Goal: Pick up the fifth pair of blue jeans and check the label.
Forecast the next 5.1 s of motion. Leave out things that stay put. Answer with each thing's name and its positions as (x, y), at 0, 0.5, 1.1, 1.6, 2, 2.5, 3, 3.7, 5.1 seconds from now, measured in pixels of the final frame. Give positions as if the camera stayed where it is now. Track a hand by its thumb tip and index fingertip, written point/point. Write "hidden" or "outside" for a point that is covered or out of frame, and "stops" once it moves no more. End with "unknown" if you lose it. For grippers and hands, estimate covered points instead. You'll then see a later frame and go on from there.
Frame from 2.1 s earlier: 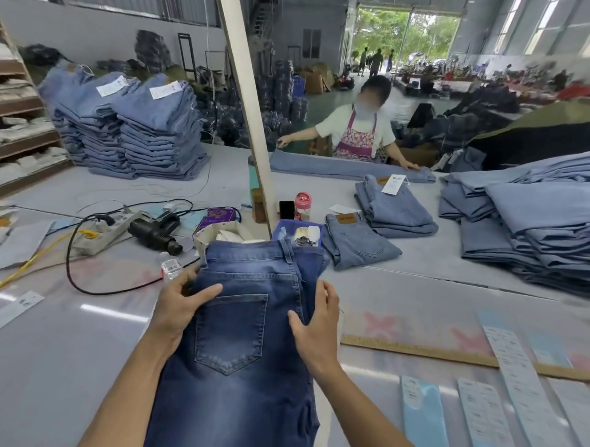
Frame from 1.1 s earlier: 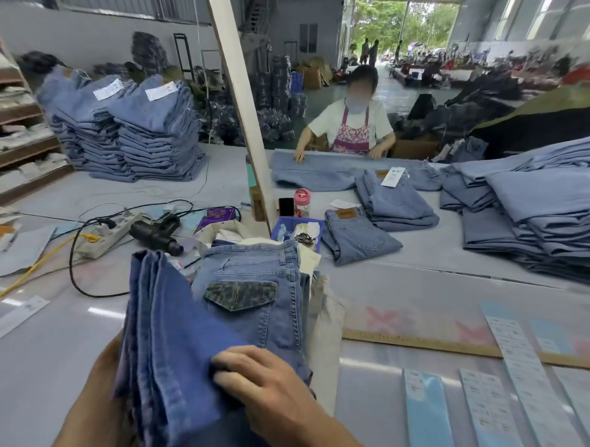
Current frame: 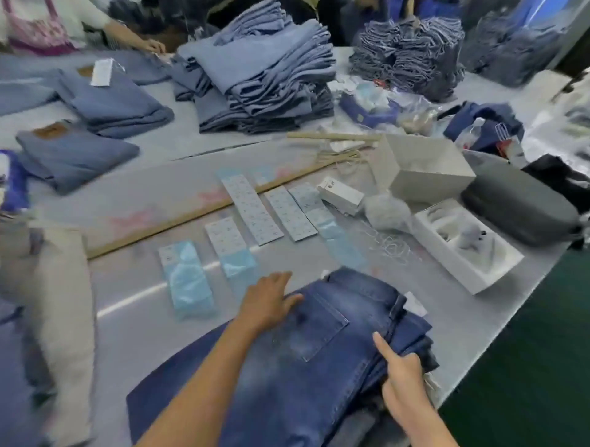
dark blue jeans: (290, 369) (308, 379) (313, 381) (341, 357) (296, 351) (299, 357) (331, 363) (314, 389) (301, 405)
left hand: (306, 295)/(297, 279) (300, 309)/(294, 299) (369, 285)/(357, 266) (353, 290)/(354, 282) (337, 297)/(337, 291) (344, 289)/(337, 288) (369, 305)/(357, 314) (412, 353)/(382, 348) (404, 333)/(386, 343)
right hand: (377, 326)/(377, 326) (405, 335)/(413, 330) (403, 336)/(400, 304) (414, 304)/(409, 297) (361, 306)/(349, 290) (375, 288)/(369, 270) (429, 351)/(419, 336) (435, 360)/(426, 337) (424, 346)/(412, 333)

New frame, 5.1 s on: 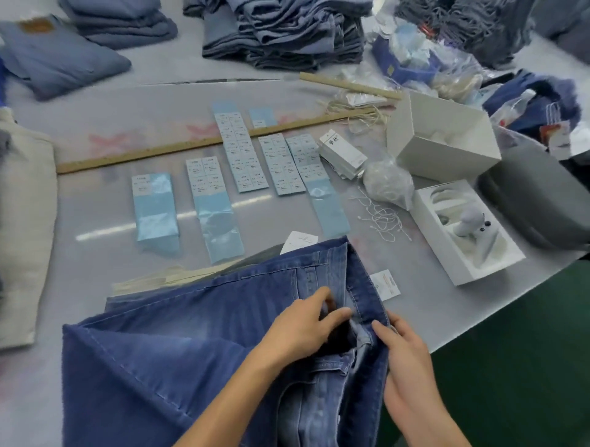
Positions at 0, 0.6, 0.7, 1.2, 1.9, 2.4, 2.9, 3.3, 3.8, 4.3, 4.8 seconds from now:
dark blue jeans: (226, 355) (234, 347) (237, 337) (231, 343) (216, 341) (213, 347) (214, 353) (226, 354) (237, 364) (250, 375) (247, 382)
left hand: (352, 308)/(333, 315) (328, 309)/(323, 316) (319, 309)/(313, 317) (306, 305)/(301, 310) (278, 347)/(299, 344) (283, 372)/(298, 360) (297, 367)/(310, 367) (296, 358)/(319, 360) (317, 360)/(321, 352) (318, 381)/(311, 351) (309, 384)/(309, 347)
right hand: (370, 325)/(362, 310) (356, 333)/(372, 305) (361, 329)/(378, 307) (349, 374)/(362, 354) (346, 379)/(384, 350) (316, 383)/(314, 379) (308, 413)/(297, 364) (321, 384)/(312, 381) (337, 363)/(335, 361) (345, 386)/(337, 379) (343, 416)/(333, 401)

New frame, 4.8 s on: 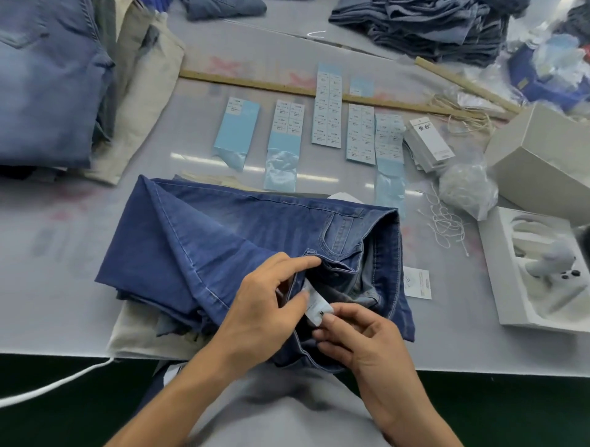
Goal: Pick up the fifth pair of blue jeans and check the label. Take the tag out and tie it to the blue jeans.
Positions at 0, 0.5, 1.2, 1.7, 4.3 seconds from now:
left hand: (304, 291)/(319, 256) (304, 291)/(327, 268) (286, 164)/(282, 142) (140, 211)/(130, 230) (294, 116)/(299, 100)
right hand: (324, 319)/(320, 309) (337, 302)/(327, 294) (382, 210)/(384, 208) (364, 240)/(395, 232) (336, 74)/(334, 67)

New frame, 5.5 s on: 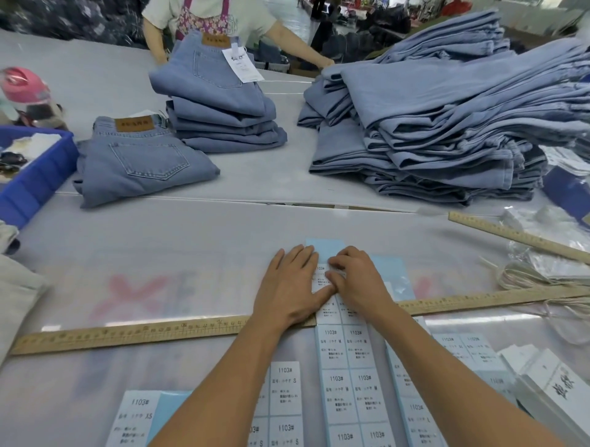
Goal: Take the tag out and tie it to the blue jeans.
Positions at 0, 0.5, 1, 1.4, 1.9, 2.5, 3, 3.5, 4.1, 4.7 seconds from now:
small white size sticker: (323, 274) (323, 274) (323, 274) (323, 274) (321, 279) (323, 269) (553, 408) outside outside outside
white paper hang tag: (567, 392) (567, 392) (567, 392) (567, 392) (567, 392) (567, 392) (567, 392) (567, 392) (567, 392) (543, 387)
left hand: (332, 281)/(314, 247) (333, 282)/(315, 247) (333, 281)/(316, 251) (311, 268)/(315, 250) (313, 267)/(312, 254) (295, 267)/(312, 250) (285, 269)/(309, 253) outside outside (559, 350)/(548, 377)
right hand: (329, 268)/(330, 258) (331, 266)/(330, 263) (332, 262)/(328, 259) (331, 264)/(328, 258) (329, 270)/(328, 265) (338, 267)/(337, 266) outside/(527, 348) outside outside outside

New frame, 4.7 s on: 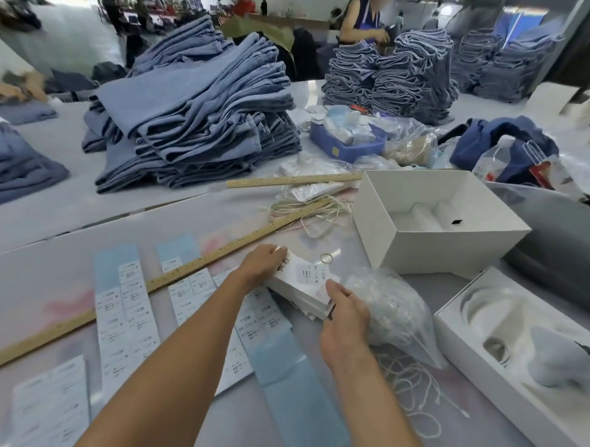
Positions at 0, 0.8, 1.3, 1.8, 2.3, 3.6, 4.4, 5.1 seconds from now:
small white size sticker: (313, 275) (303, 278) (319, 283) (362, 280) (392, 278) (390, 297) hidden hidden
white paper hang tag: (300, 274) (307, 278) (304, 276) (297, 270) (296, 262) (291, 251) outside outside
left hand: (282, 246)/(280, 266) (290, 254)/(287, 251) (300, 283)/(284, 253) (325, 294)/(310, 301) (315, 274)/(317, 278) (263, 294)/(257, 282) unknown
right hand: (320, 285)/(323, 285) (312, 291)/(315, 286) (329, 291)/(331, 291) (374, 286)/(375, 286) (404, 286)/(408, 290) (415, 313)/(410, 307) unknown

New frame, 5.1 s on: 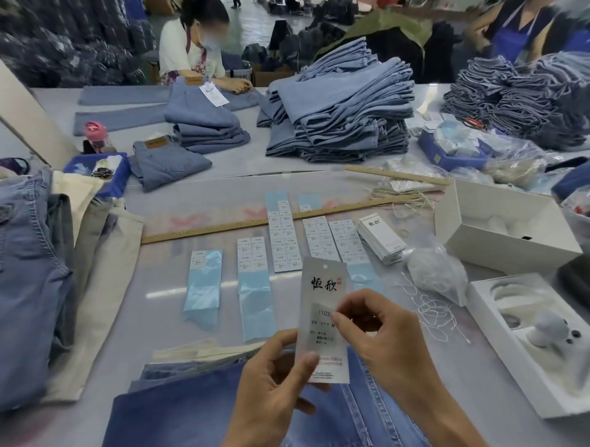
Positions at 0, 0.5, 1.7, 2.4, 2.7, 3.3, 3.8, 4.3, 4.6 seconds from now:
small white size sticker: (324, 326) (323, 348) (347, 375) (344, 375) (342, 369) (318, 371) (308, 376) stops
white paper hang tag: (323, 320) (320, 343) (345, 373) (343, 372) (341, 368) (318, 367) (306, 373) stops
white tag string: hidden hidden (403, 338) (405, 340) (398, 300) (323, 314) (302, 324) (295, 328) (294, 329)
left hand: (318, 352)/(313, 332) (324, 344)/(318, 337) (341, 352)/(345, 352) (337, 353)/(337, 342) (330, 346)/(333, 338) (301, 326)/(302, 323) (288, 335)/(296, 329) (292, 332)/(295, 315) (281, 335)/(297, 316)
right hand: (332, 315)/(338, 317) (322, 324)/(320, 324) (406, 343)/(404, 346) (413, 346)/(412, 348) (398, 305)/(397, 299) (325, 319)/(323, 318) (307, 327)/(305, 327) (296, 328)/(299, 329) (299, 326)/(298, 326)

